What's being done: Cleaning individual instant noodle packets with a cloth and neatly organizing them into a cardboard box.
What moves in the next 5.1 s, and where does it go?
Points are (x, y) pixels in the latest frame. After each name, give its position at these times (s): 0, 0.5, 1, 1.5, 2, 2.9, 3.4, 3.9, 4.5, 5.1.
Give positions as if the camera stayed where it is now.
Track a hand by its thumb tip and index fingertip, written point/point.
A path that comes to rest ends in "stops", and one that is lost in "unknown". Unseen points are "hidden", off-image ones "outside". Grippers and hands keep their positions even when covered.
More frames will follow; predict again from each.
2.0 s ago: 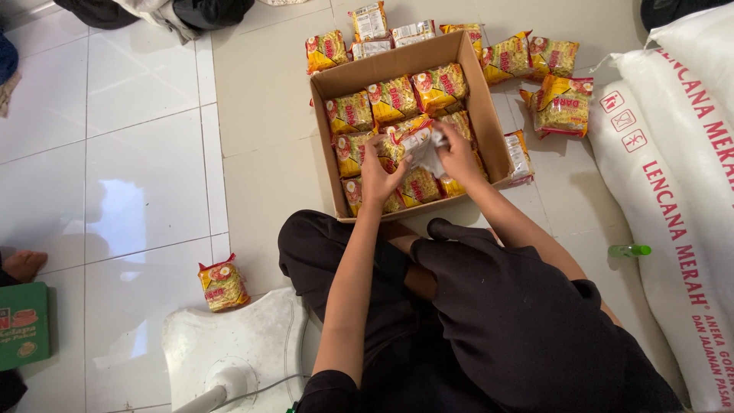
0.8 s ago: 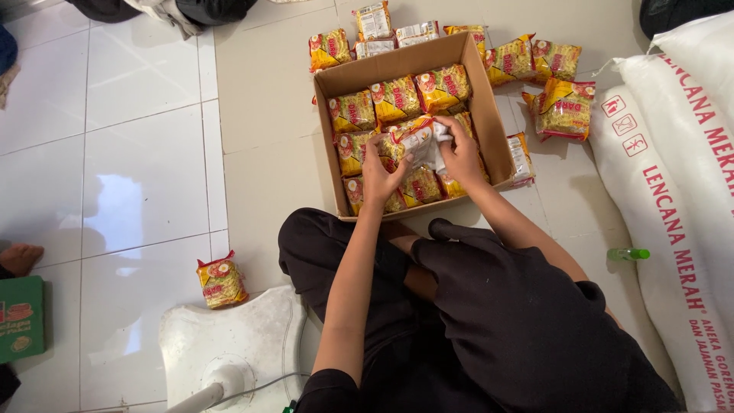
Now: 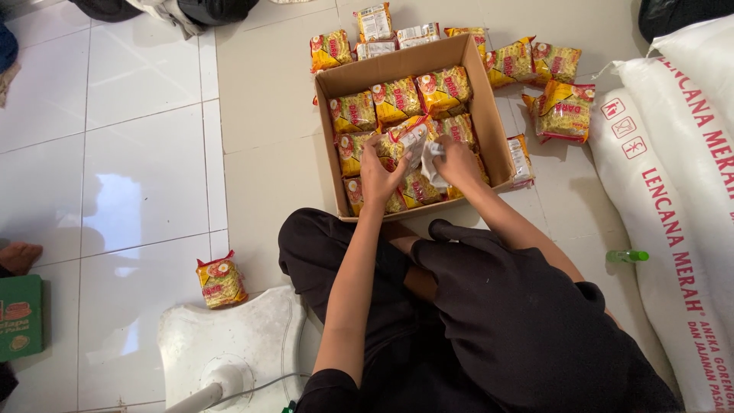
white cloth: (434, 163) (420, 180) (415, 181) (419, 176) (419, 178) (414, 187) (416, 185) (415, 184) (420, 174) (419, 176)
left hand: (409, 152)/(381, 135) (403, 149)/(369, 137) (393, 146)/(364, 142) stops
right hand: (432, 159)/(432, 146) (422, 169)/(420, 159) (419, 167)/(417, 158) (422, 161)/(423, 157) (419, 161)/(422, 165) (416, 168)/(414, 169) (415, 168)/(414, 167) (416, 166)/(412, 166) (424, 160)/(422, 158) (422, 164)/(418, 163)

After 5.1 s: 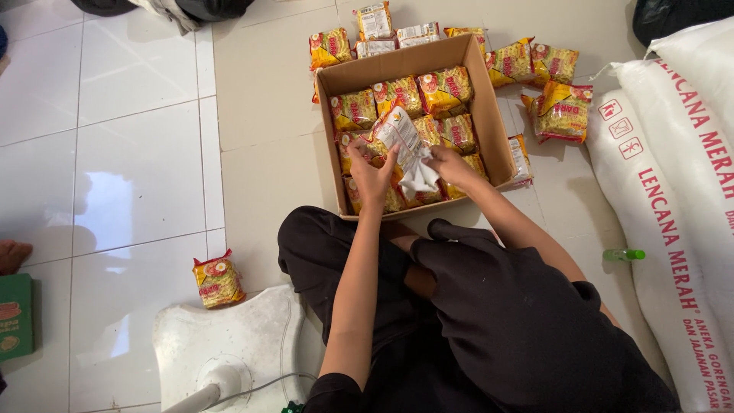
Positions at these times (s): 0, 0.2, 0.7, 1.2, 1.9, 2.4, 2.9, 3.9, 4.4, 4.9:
white cloth: (419, 176) (411, 190) (411, 186) (414, 184) (412, 189) stops
right hand: (422, 163)/(417, 162) (412, 174)/(409, 171) (412, 172)/(411, 168) (414, 168)/(414, 167) (412, 177)/(410, 173) (414, 178)/(412, 174) (417, 174)/(415, 170) (413, 176)/(415, 175) (414, 181)/(413, 178) (414, 184)/(411, 179)

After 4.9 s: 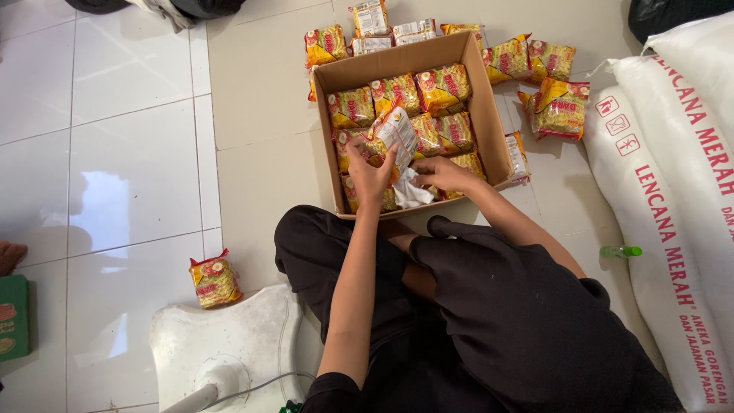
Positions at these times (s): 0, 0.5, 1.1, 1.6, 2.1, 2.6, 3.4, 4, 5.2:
yellow instant noodle packet: (391, 135) (392, 135) (377, 125) (381, 131) (382, 147) (382, 151) (384, 153) (387, 159) (429, 168)
white cloth: (412, 189) (413, 188) (433, 144) (433, 144) (434, 139) (408, 148) (421, 160) (432, 154) (482, 122)
left hand: (396, 146)/(362, 139) (396, 144)/(363, 139) (386, 144)/(355, 134) (388, 149)/(368, 132) (401, 163)/(390, 132) (385, 161)/(392, 125) (388, 168)/(390, 128) (407, 192)/(406, 138) (442, 189)/(441, 139)
right hand: (411, 183)/(408, 178) (412, 179)/(409, 175) (442, 135)/(444, 133) (443, 135)/(444, 134) (442, 135)/(443, 128) (408, 168)/(396, 155) (428, 165)/(425, 145) (435, 150)/(440, 146) (496, 124)/(497, 123)

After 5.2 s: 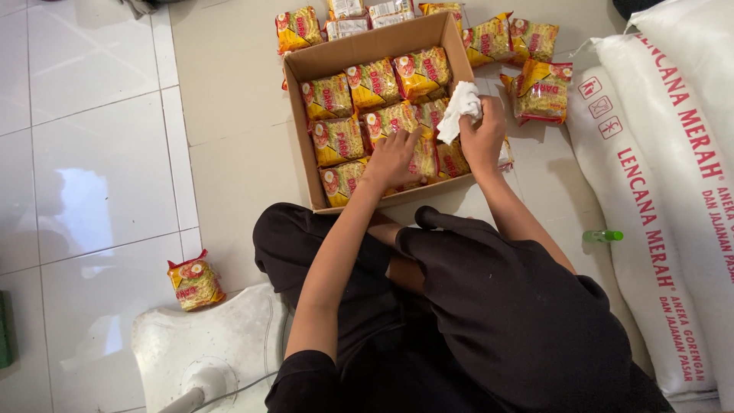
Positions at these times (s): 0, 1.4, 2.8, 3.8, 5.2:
yellow instant noodle packet: (408, 161) (447, 102) (432, 110) stops
white cloth: (460, 111) (514, 81) (426, 142) (424, 154) (410, 178)
left hand: (423, 180)/(420, 129) (460, 135)/(445, 72) (387, 155)/(384, 102) (383, 152)/(375, 110) (385, 110)/(387, 68)
right hand: (475, 113)/(475, 112) (530, 84)/(536, 78) (422, 133)/(427, 133) (424, 137)/(429, 140) (407, 178)/(403, 168)

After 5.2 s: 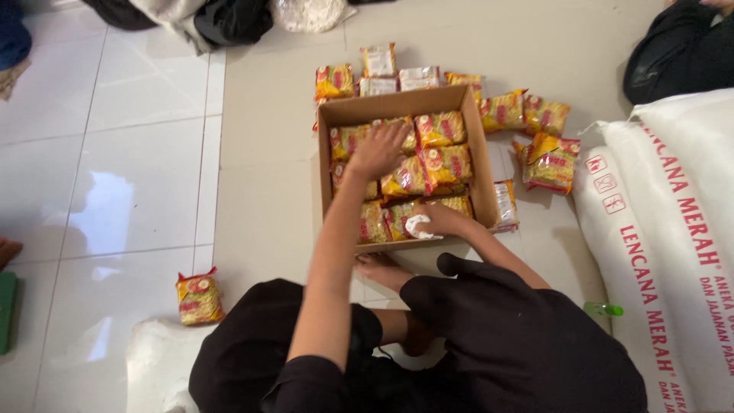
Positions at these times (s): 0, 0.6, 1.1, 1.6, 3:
white cloth: (420, 226) (409, 220) (404, 227) stops
left hand: (404, 162)/(410, 126) (385, 217)/(378, 191) (386, 243)/(376, 222) (383, 232)/(370, 202) (381, 229)/(358, 198)
right hand: (417, 226)/(414, 216) (413, 227)/(413, 215) (400, 232)/(417, 228) stops

